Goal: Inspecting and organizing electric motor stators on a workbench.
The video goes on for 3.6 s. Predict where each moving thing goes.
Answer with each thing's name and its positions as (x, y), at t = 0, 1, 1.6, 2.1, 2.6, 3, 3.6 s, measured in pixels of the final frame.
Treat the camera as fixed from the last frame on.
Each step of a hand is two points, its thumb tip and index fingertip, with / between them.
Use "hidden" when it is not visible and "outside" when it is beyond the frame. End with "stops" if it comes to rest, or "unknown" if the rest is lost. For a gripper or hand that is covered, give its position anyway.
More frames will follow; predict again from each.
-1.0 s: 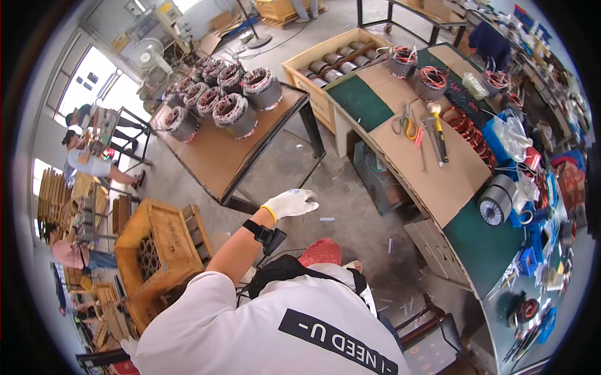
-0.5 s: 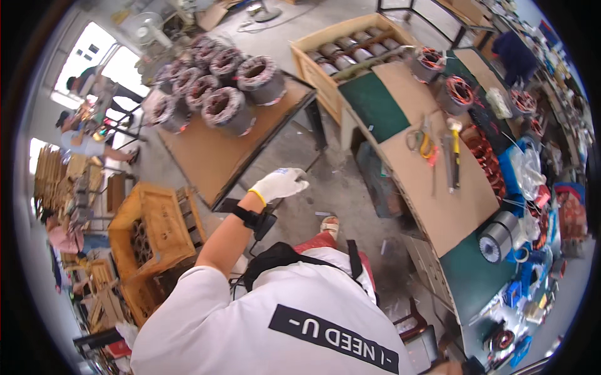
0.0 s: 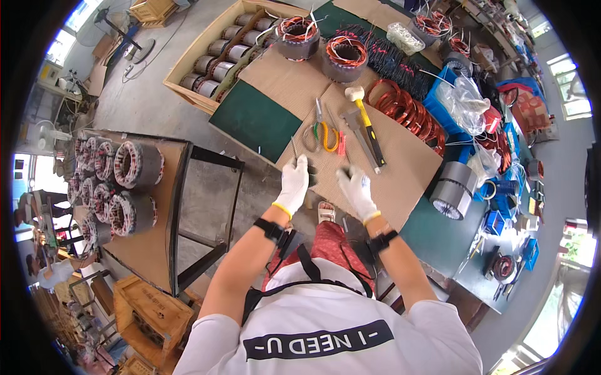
yellow and green handled scissors: (321, 129) (321, 129) (309, 145) (233, 237) (188, 354) (220, 370) outside
white-headed mallet with yellow and black handle: (366, 123) (366, 123) (362, 118) (373, 123) (252, 282) (203, 331) (147, 320)
thin metal tool with red handle: (342, 144) (344, 150) hidden hidden hidden (196, 322) (147, 311)
small thin stick: (295, 150) (294, 131) hidden hidden hidden hidden hidden
left hand: (306, 156)/(309, 162) (308, 139)/(299, 143) (310, 158)/(299, 163) (245, 236)/(242, 240) (199, 340)/(198, 339) (225, 364)/(229, 368) outside
right hand: (333, 175)/(339, 169) (340, 166)/(346, 157) (366, 149)/(374, 141) (375, 156)/(382, 147) (298, 290)/(293, 278) (220, 327)/(223, 322) (164, 320)/(166, 316)

